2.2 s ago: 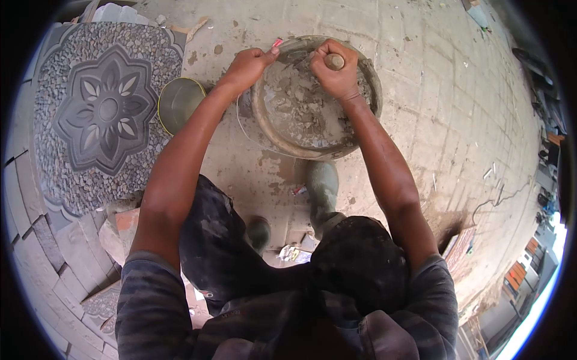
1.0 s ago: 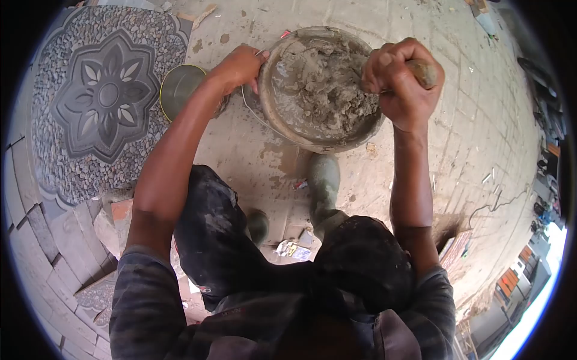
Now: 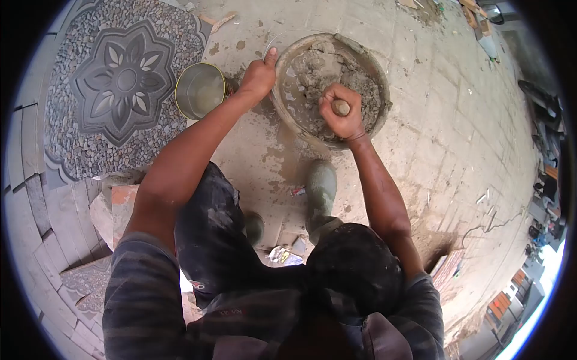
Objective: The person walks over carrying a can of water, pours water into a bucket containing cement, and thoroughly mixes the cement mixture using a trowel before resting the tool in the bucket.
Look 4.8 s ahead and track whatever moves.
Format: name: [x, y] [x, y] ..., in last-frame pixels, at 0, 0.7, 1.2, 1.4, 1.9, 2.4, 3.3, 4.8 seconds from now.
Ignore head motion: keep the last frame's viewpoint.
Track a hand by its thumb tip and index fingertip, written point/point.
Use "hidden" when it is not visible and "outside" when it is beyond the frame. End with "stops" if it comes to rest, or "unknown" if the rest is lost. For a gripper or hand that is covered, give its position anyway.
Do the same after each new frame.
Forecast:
wooden-handled trowel: [336, 105] [331, 81] [385, 80] [378, 87] [394, 92] [401, 93] [405, 90] [350, 46]
yellow-rimmed tin can: [204, 91] [204, 91] [204, 91] [204, 91] [212, 89] [215, 97] [302, 77] [201, 106]
left hand: [274, 46]/[271, 76] [277, 40]/[272, 69] [236, 42]/[220, 61] [183, 92]/[165, 96] [205, 127]/[204, 108] [186, 126]/[191, 122] [250, 100]/[278, 98] [203, 137]/[202, 129]
right hand: [325, 102]/[333, 106] [329, 66]/[336, 72] [421, 80]/[422, 92] [404, 81]/[407, 91] [418, 86]/[418, 97] [422, 85]/[420, 96] [416, 82]/[416, 95] [353, 30]/[358, 42]

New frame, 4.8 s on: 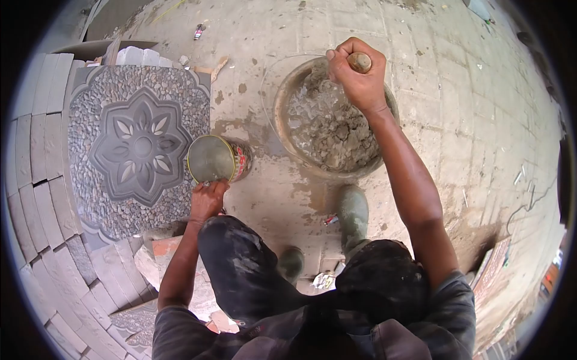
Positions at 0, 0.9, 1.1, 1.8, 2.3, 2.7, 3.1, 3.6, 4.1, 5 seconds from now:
wooden-handled trowel: [334, 74] [367, 117] [340, 78] [382, 87] [363, 83] [390, 130] [355, 92] [381, 142] [362, 135] [363, 142]
cement bucket with wire handle: [335, 119] [335, 115] [335, 110] [334, 119] [333, 115] [339, 121] [339, 120] [341, 127] [342, 128] [341, 132]
left hand: [226, 188]/[224, 181] [286, 126]/[285, 143] [279, 111]/[282, 129] [274, 95]/[280, 110] [275, 96]/[280, 109] [283, 100]/[280, 113] [281, 108]/[287, 117] [288, 98]/[290, 110] [289, 97]/[287, 112] [294, 93]/[289, 108]
right hand: [330, 55]/[340, 66] [366, 98]/[376, 113] [325, 66]/[333, 74] [385, 84]/[396, 92] [352, 85]/[359, 90] [406, 113]/[412, 128] [346, 86]/[353, 92] [401, 134]/[407, 145] [349, 132]/[358, 136] [359, 139]/[366, 144]

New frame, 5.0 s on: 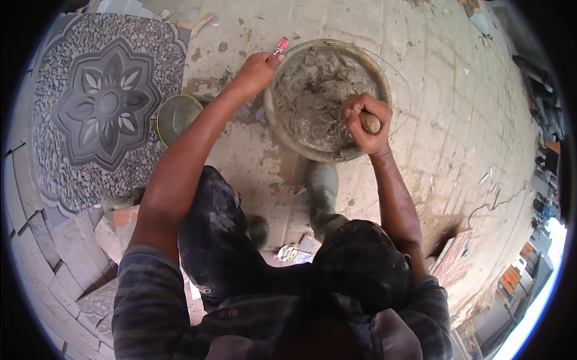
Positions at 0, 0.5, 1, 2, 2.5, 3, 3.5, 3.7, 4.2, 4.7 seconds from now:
wooden-handled trowel: [353, 113] [346, 74] [373, 117] [372, 103] [372, 126] [364, 102] [386, 132] [371, 97] [381, 151] [359, 141]
cement bucket with wire handle: [327, 101] [329, 98] [328, 108] [329, 117] [329, 117] [333, 119] [334, 126] [332, 125] [332, 134] [330, 134]
left hand: [284, 56]/[274, 71] [269, 79]/[269, 93] [276, 61]/[275, 78] [262, 74]/[269, 95] [269, 70]/[276, 88] [282, 109]/[275, 117] [289, 91]/[285, 104] [289, 92]/[283, 105] [302, 79]/[283, 94] [303, 81]/[282, 96]
right hand: [350, 110]/[357, 116] [337, 65]/[342, 71] [380, 110]/[386, 121] [376, 88]/[382, 98] [377, 123]/[382, 131] [357, 88]/[362, 96] [401, 116]/[403, 127] [365, 83]/[369, 91] [377, 150]/[387, 160] [354, 133]/[362, 140]

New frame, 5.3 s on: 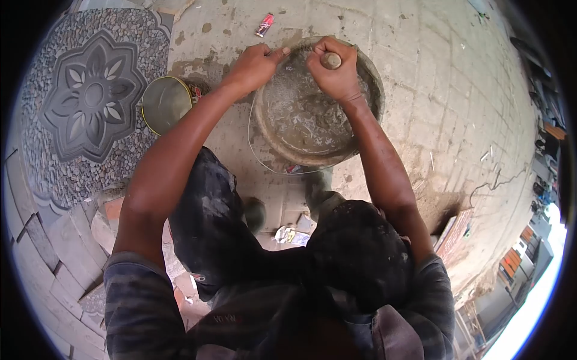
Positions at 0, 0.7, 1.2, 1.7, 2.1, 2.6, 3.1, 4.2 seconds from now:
wooden-handled trowel: [328, 67] [333, 64] [346, 91] [330, 62] [354, 105] [321, 73] [360, 84] [340, 47]
cement bucket with wire handle: [318, 103] [312, 99] [313, 103] [318, 102] [315, 102] [316, 99] [312, 101] [334, 88]
left hand: [288, 50]/[268, 67] [288, 49]/[270, 66] [286, 51]/[266, 68] [284, 52]/[275, 66] [285, 51]/[270, 67] [286, 48]/[269, 62] [267, 51]/[258, 68] [257, 57]/[253, 82]
right hand: [318, 56]/[327, 62] [338, 53]/[347, 61] [349, 90]/[360, 100] [312, 57]/[322, 65] [365, 103]/[375, 114] [313, 67]/[321, 71] [381, 76]/[388, 87] [326, 43]/[334, 46]

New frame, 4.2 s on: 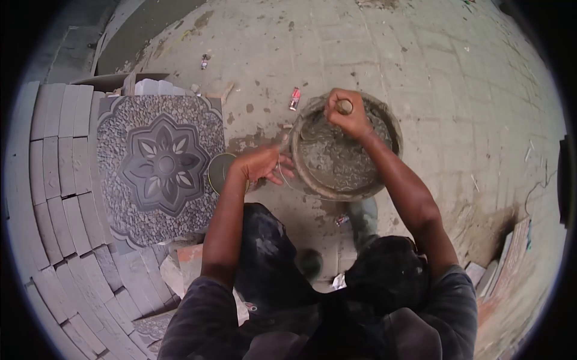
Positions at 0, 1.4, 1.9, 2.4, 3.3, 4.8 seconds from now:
wooden-handled trowel: [341, 112] [336, 138] [328, 98] [354, 132] [390, 140] [397, 136]
cement bucket with wire handle: [346, 146] [336, 137] [337, 126] stops
left hand: [287, 134]/[291, 152] [282, 128]/[295, 149] [283, 83]/[291, 106] [283, 82]/[288, 107] stops
right hand: [329, 112]/[337, 112] [333, 140]/[342, 140] [328, 83]/[337, 87] [370, 130]/[378, 133] [421, 154]/[416, 149] [418, 167]/[419, 163]

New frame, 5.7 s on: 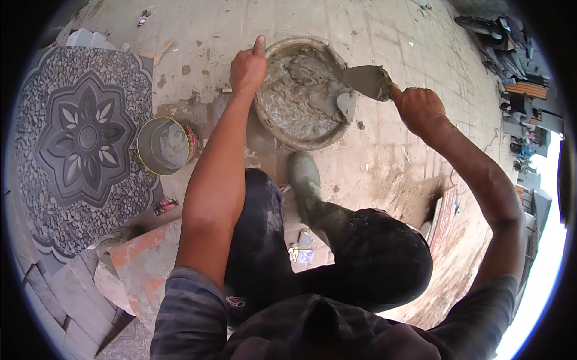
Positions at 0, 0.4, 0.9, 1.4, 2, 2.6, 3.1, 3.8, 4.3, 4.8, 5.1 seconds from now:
wooden-handled trowel: [379, 86] [340, 145] [313, 97] [346, 117] [333, 93] [323, 132] [330, 100] [305, 120] [344, 105] [312, 127] [319, 125]
cement bucket with wire handle: [304, 94] [309, 100] [296, 94] [296, 95] [301, 95] [319, 100] [307, 96] [311, 96] [304, 97] [308, 98] [310, 95]
left hand: [260, 37]/[260, 61] [270, 42]/[268, 64] [246, 45]/[252, 66] [246, 44]/[251, 68] [257, 44]/[260, 69] [290, 46]/[287, 72] [266, 45]/[264, 72] [271, 44]/[271, 68] [264, 46]/[264, 66] [272, 47]/[273, 67] [269, 42]/[270, 67]
right hand: [407, 106]/[397, 94] [360, 161]/[348, 152] [333, 102]/[323, 106] [363, 126]/[352, 117] [343, 102]/[333, 102] [338, 146]/[329, 139] [352, 107]/[338, 108] [312, 135]/[308, 132] [359, 112]/[352, 115] [326, 139]/[318, 134] [330, 134]/[321, 130]

